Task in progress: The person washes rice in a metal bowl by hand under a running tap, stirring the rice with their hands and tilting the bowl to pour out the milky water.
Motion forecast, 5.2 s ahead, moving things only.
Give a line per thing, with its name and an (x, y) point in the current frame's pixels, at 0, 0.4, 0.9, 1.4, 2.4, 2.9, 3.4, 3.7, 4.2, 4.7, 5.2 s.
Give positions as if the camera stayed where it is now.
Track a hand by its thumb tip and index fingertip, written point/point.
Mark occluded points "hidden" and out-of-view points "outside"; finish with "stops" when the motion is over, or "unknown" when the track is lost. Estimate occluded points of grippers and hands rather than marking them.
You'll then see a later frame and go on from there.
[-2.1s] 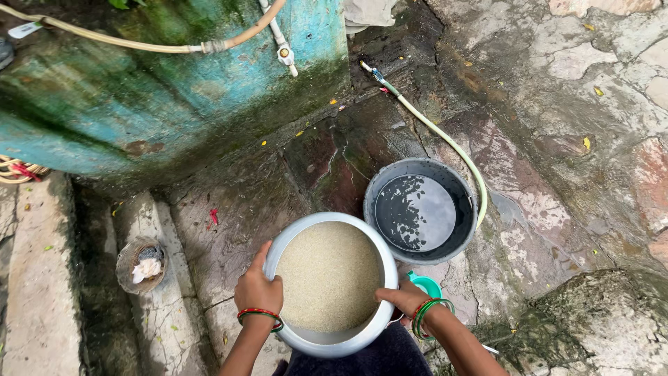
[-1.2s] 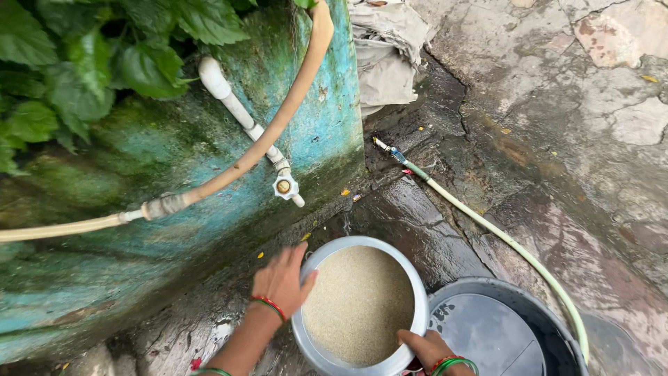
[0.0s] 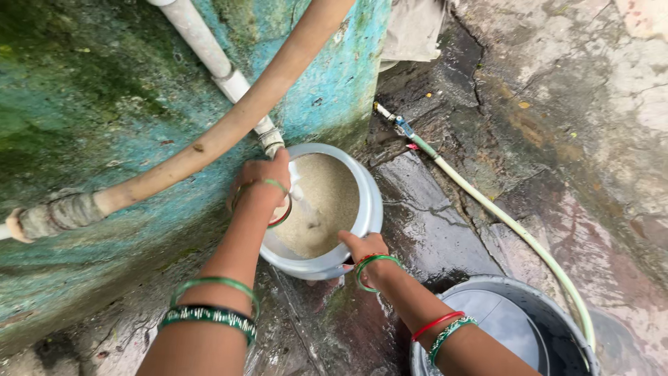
metal pot of rice: (317, 210) (320, 223) (323, 232) (322, 243) (321, 255) (322, 260) (326, 264) stops
white tap knob with brass centre: (279, 167) (279, 167) (271, 169) (269, 180) hidden hidden hidden hidden hidden hidden hidden
left hand: (280, 151)/(281, 187) (296, 191)/(277, 161) (297, 169)/(261, 170) (290, 189)/(246, 173) (305, 284)/(292, 283) (305, 289)/(289, 292) (317, 280)/(305, 263) (315, 260)/(308, 240) (314, 284)/(315, 278) (324, 272)/(320, 252) (318, 262)/(310, 259)
right hand: (343, 235)/(348, 244) (347, 241)/(357, 248) (348, 252)/(357, 261) (343, 261)/(352, 268) (343, 274)/(344, 282) (342, 283)/(345, 292) (331, 278)/(336, 260) (325, 256)/(324, 238) (335, 274)/(333, 266) (332, 266)/(331, 248) (327, 255)/(325, 247)

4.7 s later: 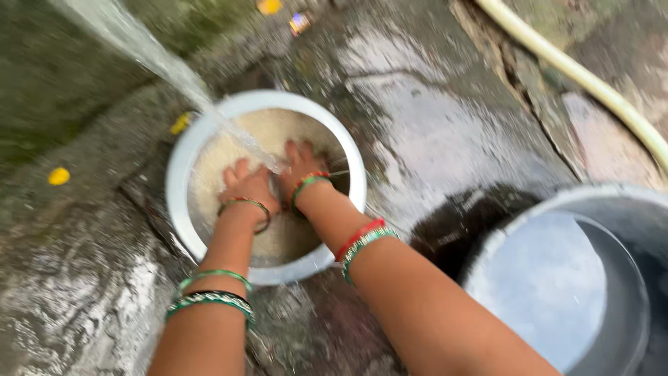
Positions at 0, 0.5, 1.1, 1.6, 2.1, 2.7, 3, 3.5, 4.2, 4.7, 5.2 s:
left hand: (278, 208)/(268, 172) (262, 193)/(250, 189) (276, 230)/(265, 218) (260, 170)/(256, 162) (277, 238)/(268, 231) (268, 167)/(261, 151) (279, 221)/(269, 203) (276, 233)/(265, 221) (266, 195)/(261, 194) (273, 221)/(256, 219) (271, 194)/(264, 184)
right hand: (295, 195)/(291, 163) (277, 177)/(272, 163) (310, 229)/(309, 211) (286, 177)/(283, 163) (315, 231)/(313, 210) (295, 182)/(282, 150) (317, 229)/(311, 219) (311, 232)/(303, 226) (289, 187)/(284, 183) (321, 229)/(323, 218) (292, 190)/(292, 176)

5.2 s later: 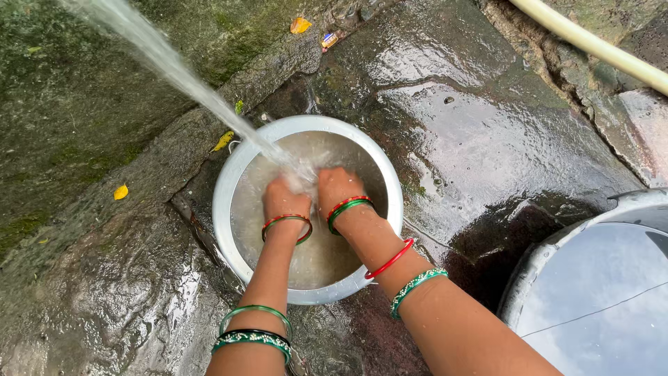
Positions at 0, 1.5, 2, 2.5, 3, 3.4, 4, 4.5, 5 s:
left hand: (306, 197)/(299, 188) (296, 136)/(282, 153) (275, 149)/(287, 149) (0, 66)/(129, 126) unknown
right hand: (326, 194)/(326, 179) (294, 163)/(307, 158) (281, 151)/(272, 144) (259, 141)/(244, 84) outside/(94, 12) (130, 52)/(157, 73) (114, 80)/(159, 98) (206, 127)/(211, 115) (311, 214)/(319, 198)

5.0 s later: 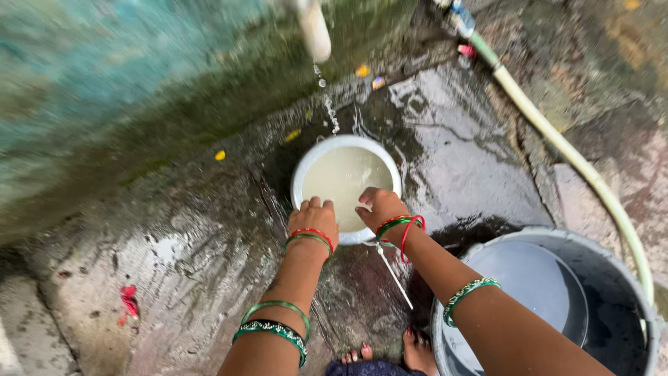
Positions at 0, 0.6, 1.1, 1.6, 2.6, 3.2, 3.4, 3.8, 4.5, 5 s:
metal pot of rice: (345, 189) (345, 189) (345, 189) (345, 189) (345, 189) (356, 206) (357, 217) (359, 221) (368, 221) (373, 220)
left hand: (336, 231)/(326, 217) (332, 210)/(326, 189) (329, 202)/(322, 186) (329, 198)/(329, 175) (353, 237)/(339, 232) (344, 253)/(342, 258) (343, 261)/(343, 265) (346, 267)/(344, 255) (371, 265)/(367, 249) (380, 261)/(379, 241)
right hand: (358, 209)/(364, 201) (378, 205)/(369, 186) (336, 205)/(332, 193) (330, 217)/(326, 206) (359, 240)/(364, 218) (374, 253)/(371, 250) (383, 268)/(376, 261) (377, 276)/(370, 255) (380, 268)/(379, 245) (379, 264)/(384, 244)

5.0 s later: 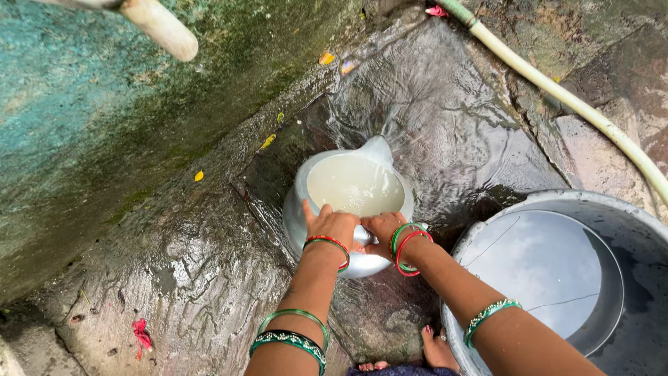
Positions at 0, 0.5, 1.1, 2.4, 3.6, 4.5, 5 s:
metal pot of rice: (349, 211) (348, 203) (355, 203) (369, 198) (369, 199) (369, 197) (364, 189)
left hand: (359, 253)/(356, 232) (358, 233)/(356, 207) (362, 227)/(362, 203) (363, 214)/(369, 187) (365, 208)/(374, 182) (363, 206)/(368, 178) (341, 226)/(343, 202)
right hand: (363, 254)/(366, 231) (365, 234)/(365, 206) (366, 232)/(368, 202) (364, 220)/(373, 191) (365, 213)/(375, 185) (363, 209)/(372, 180) (351, 230)/(360, 210)

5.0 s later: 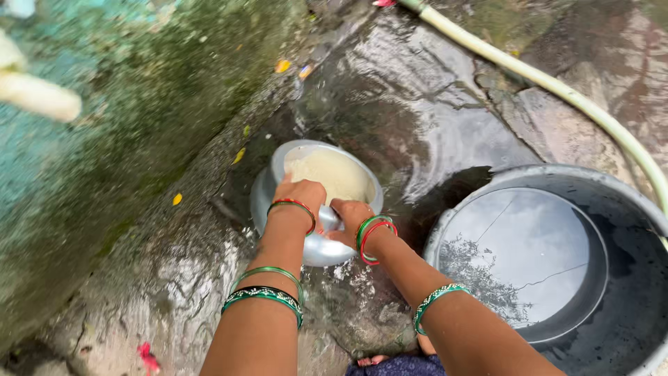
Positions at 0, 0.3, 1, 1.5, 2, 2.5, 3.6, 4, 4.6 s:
metal pot of rice: (317, 201) (302, 197) (273, 203) (273, 203) (273, 203) (273, 203) (273, 203) (268, 199) (286, 182)
left hand: (316, 235)/(315, 210) (304, 246)/(303, 234) (270, 234)/(271, 218) (53, 199)/outside outside (27, 141)/outside outside (218, 216)/(180, 199) (268, 231)/(247, 210)
right hand: (328, 236)/(335, 214) (327, 241)/(324, 226) (314, 208)/(312, 192) (267, 185)/(271, 171) (227, 174)/(231, 155) (229, 165)/(235, 148) (249, 190)/(256, 173) (265, 196)/(269, 180) (271, 204)/(265, 176)

